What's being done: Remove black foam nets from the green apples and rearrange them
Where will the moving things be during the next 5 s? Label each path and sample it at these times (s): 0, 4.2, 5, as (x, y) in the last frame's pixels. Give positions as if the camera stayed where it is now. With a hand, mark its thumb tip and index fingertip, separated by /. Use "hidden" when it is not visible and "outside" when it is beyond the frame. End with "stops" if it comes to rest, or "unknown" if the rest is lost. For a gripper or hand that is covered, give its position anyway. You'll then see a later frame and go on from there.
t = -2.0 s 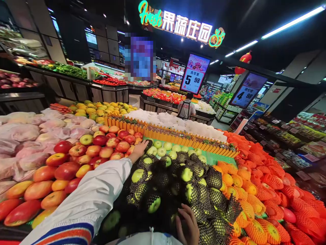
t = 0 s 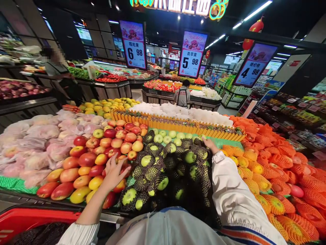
green apple partly in black net: (204, 140) (180, 200) (184, 195)
left hand: (129, 166)/(127, 159) (175, 186)/(174, 182) (168, 197)/(178, 182)
right hand: (202, 132)/(204, 141) (172, 205)/(182, 185) (177, 199)/(189, 182)

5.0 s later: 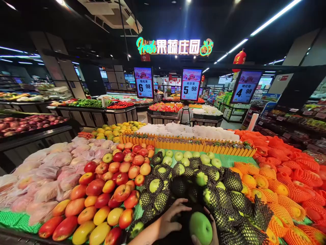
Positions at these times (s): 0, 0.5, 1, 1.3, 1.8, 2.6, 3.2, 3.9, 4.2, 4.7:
green apple partly in black net: (200, 228) (195, 229) (196, 223) (199, 214) (192, 220) (171, 174) (174, 146) stops
left hand: (182, 232)/(192, 210) (192, 238)/(194, 206) (188, 241)/(190, 201) (186, 211)/(186, 213) (186, 221)/(188, 200) (162, 175)/(169, 174) (176, 151)/(174, 143) (174, 155)/(176, 144) (173, 160)/(174, 149) (143, 191)/(144, 172)

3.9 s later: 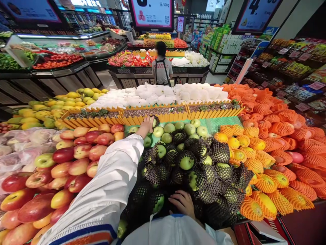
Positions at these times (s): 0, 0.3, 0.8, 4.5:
left hand: (153, 131)/(153, 116) (151, 139)/(151, 125) (102, 209)/(99, 181) unknown
right hand: (170, 209)/(168, 199) (167, 209)/(167, 197) (172, 224)/(176, 195) outside/(164, 226)

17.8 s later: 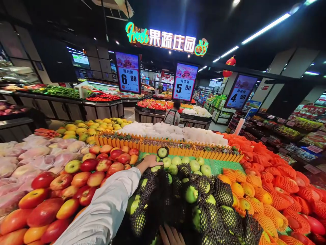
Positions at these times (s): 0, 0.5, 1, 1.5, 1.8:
bare green apple: hidden (146, 158) (140, 151) (104, 234) (95, 244)
left hand: (161, 161)/(156, 160) (151, 159)/(148, 155) (144, 154)/(136, 148) (98, 228)/(108, 220) (80, 234)/(105, 228)

